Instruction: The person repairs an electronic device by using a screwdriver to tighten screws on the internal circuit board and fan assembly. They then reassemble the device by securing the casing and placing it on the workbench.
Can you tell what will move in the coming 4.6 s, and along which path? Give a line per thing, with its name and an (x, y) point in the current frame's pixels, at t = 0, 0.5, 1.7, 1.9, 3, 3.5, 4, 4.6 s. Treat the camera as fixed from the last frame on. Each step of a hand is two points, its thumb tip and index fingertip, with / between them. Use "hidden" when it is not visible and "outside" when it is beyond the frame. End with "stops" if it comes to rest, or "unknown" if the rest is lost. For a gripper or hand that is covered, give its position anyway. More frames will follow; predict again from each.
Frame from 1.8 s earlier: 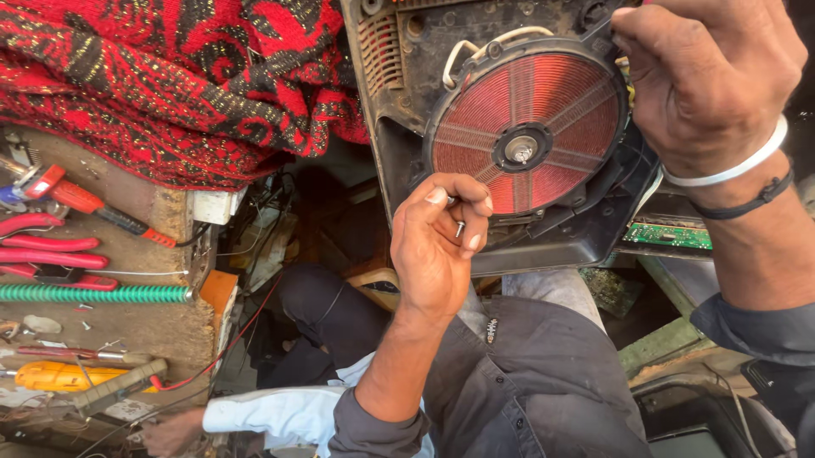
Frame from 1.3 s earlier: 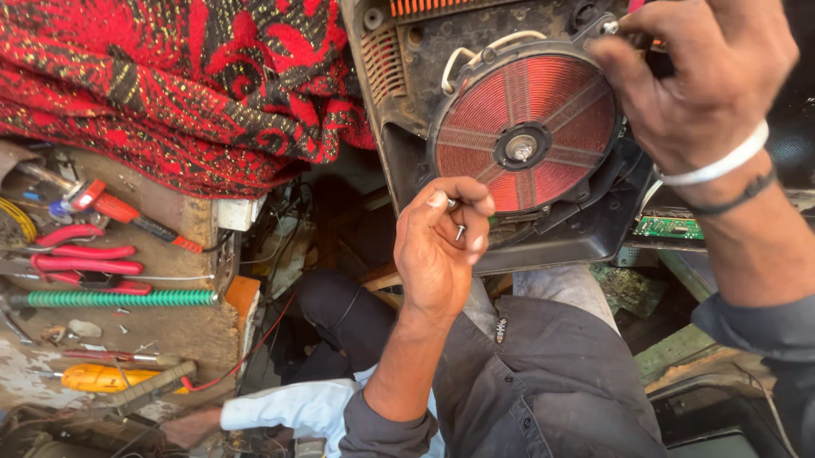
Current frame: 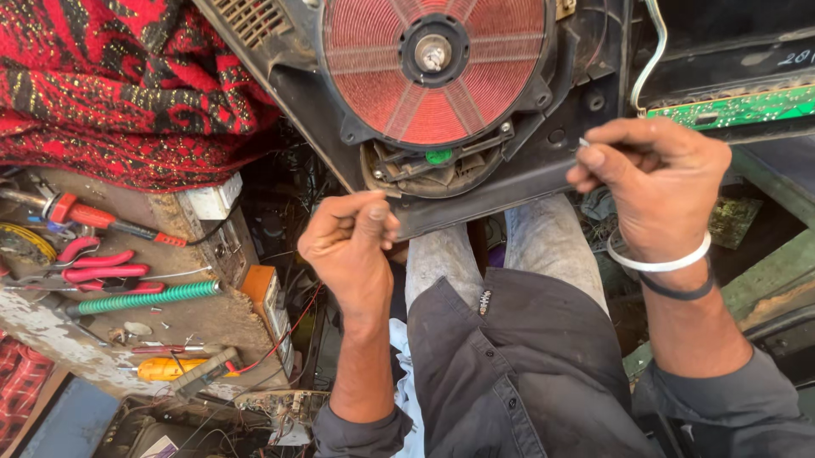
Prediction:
small silver screw: (583, 142) hidden (540, 91) (535, 91) (551, 100) (549, 100) (543, 99) (541, 91)
small silver screw: hidden hidden (348, 189) hidden hidden (355, 138) stops
left hand: (379, 198)/(377, 193) (356, 198)/(361, 170) (354, 190)/(344, 173) (358, 183)/(348, 171) (367, 143)/(350, 123) (367, 142)/(346, 132) (365, 143)/(347, 131) (360, 143)/(347, 130)
right hand: (586, 139)/(595, 129) (545, 106)/(554, 88) (548, 98)/(557, 89) (544, 101)/(550, 89) (564, 99)/(567, 95) (556, 99)/(562, 90) (541, 101)/(560, 101) (529, 90)/(558, 99)

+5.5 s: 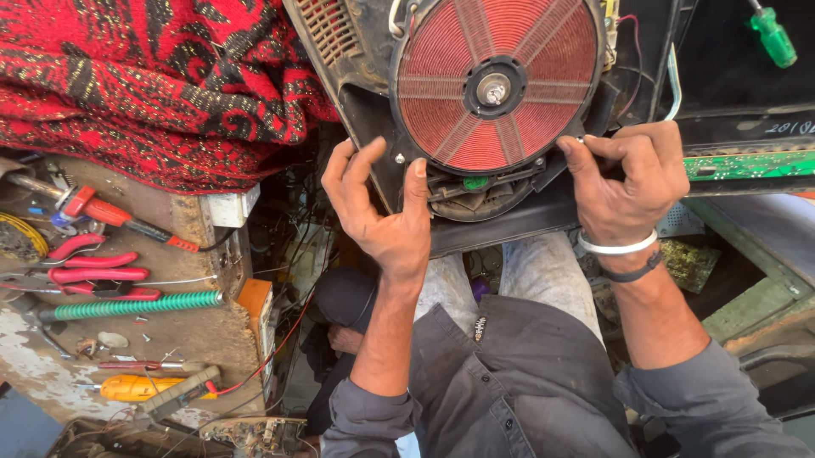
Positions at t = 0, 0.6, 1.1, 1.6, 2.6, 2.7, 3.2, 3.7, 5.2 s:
green-handled screwdriver: (770, 34) (770, 34) (770, 34) (770, 34) outside outside outside outside outside
small silver screw: (579, 140) (584, 135) (589, 130) (583, 132) (579, 115) stops
small silver screw: (400, 159) (407, 153) (399, 149) (397, 149) (398, 135) stops
left hand: (417, 164)/(383, 147) (416, 161)/(394, 151) (414, 154)/(387, 153) (405, 150)/(387, 144) outside outside outside outside outside
right hand: (561, 145)/(595, 145) (569, 143)/(599, 142) (572, 139)/(609, 137) (566, 136)/(591, 126) outside outside outside outside outside

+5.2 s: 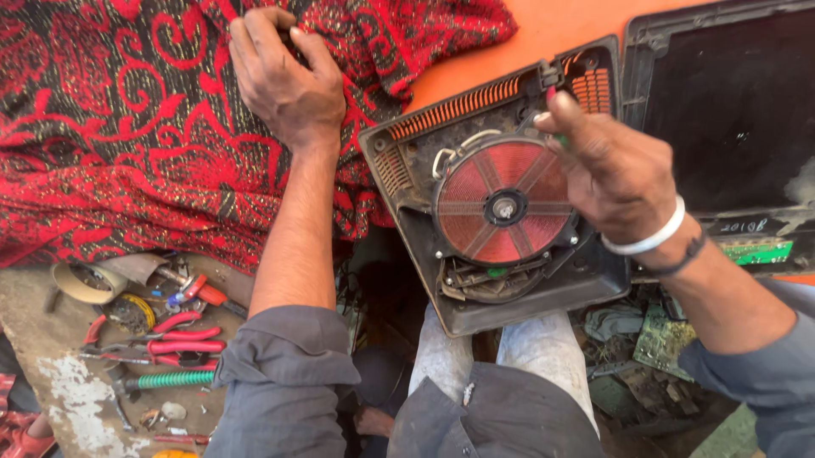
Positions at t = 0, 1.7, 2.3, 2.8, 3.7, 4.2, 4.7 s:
green-handled screwdriver: (560, 140) hidden hidden hidden hidden (570, 138) (600, 293)

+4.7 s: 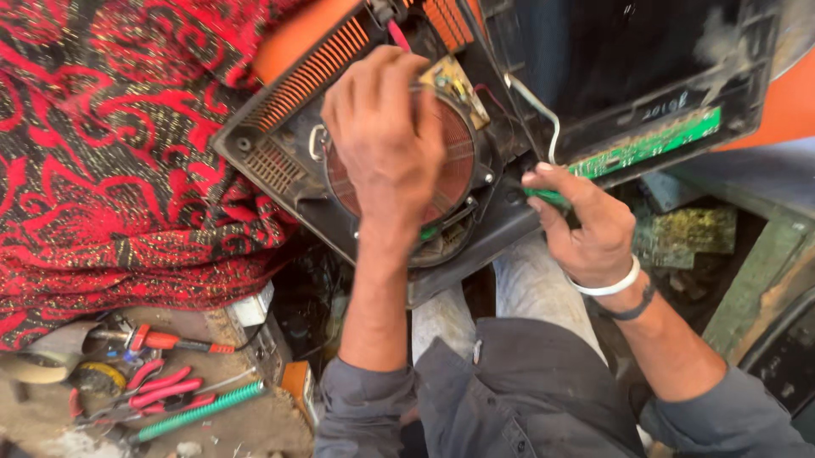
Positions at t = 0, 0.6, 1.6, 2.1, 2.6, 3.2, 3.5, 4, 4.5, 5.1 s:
green-handled screwdriver: (545, 196) (539, 202) (523, 199) hidden hidden (517, 198) hidden hidden hidden hidden
left hand: (428, 89)/(418, 62) (495, 184)/(494, 164) (499, 190)/(501, 173) (491, 186)/(498, 167) (494, 184)/(499, 170) (497, 199)/(496, 179) (500, 193)/(501, 179) (504, 206)/(505, 184) (437, 214)/(430, 202) (433, 238)/(431, 215)
right hand: (533, 195)/(541, 160) (528, 198)/(541, 174) (516, 212)/(532, 188) (517, 223)/(516, 192) (525, 222)/(500, 197) (524, 213)/(520, 184) (528, 207)/(536, 201) (513, 199)/(519, 197) (457, 226)/(466, 217) (428, 212)/(435, 197)

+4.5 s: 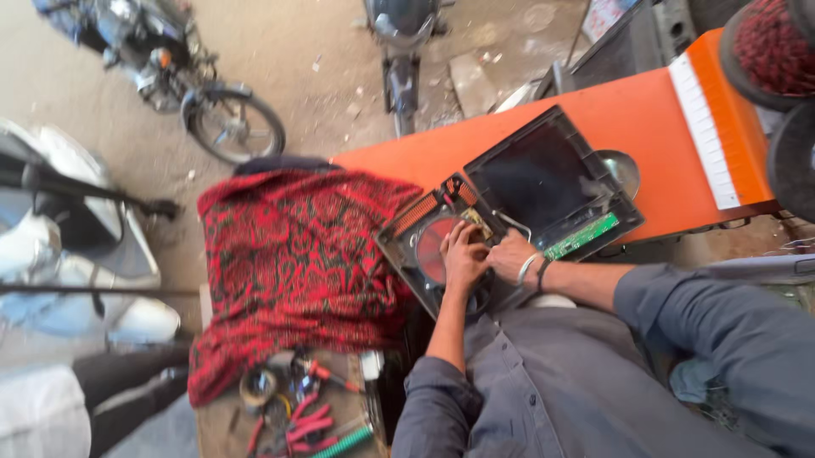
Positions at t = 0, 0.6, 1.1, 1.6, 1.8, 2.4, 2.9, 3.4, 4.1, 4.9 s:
left hand: (492, 263)/(488, 254) (490, 267)/(489, 257) (507, 267)/(503, 256) (513, 274)/(512, 263) (517, 269)/(515, 262) (519, 271)/(516, 264) (518, 272)/(517, 263) (516, 271)/(514, 261) (457, 274)/(451, 265) (458, 278)/(450, 270)
right hand: (502, 265)/(507, 263) (488, 265)/(492, 259) (511, 262)/(517, 253) (517, 269)/(516, 261) (526, 266)/(529, 265) (532, 270)/(536, 268) (522, 269)/(527, 269) (524, 270)/(528, 268) (463, 270)/(463, 262) (460, 279)/(450, 271)

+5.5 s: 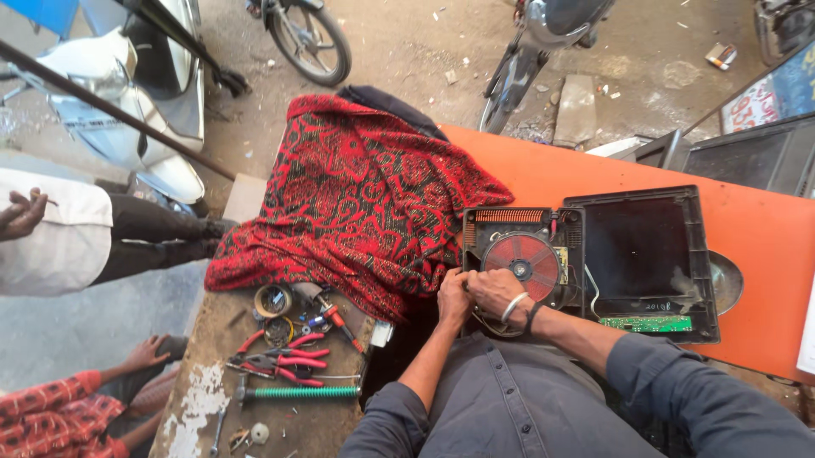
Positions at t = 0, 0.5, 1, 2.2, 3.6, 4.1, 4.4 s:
right hand: (477, 291)/(478, 283) (471, 284)/(473, 275) (476, 290)/(475, 279) (476, 296)/(460, 278) (477, 287)/(471, 272) (475, 283)/(478, 275) (476, 284)/(479, 282)

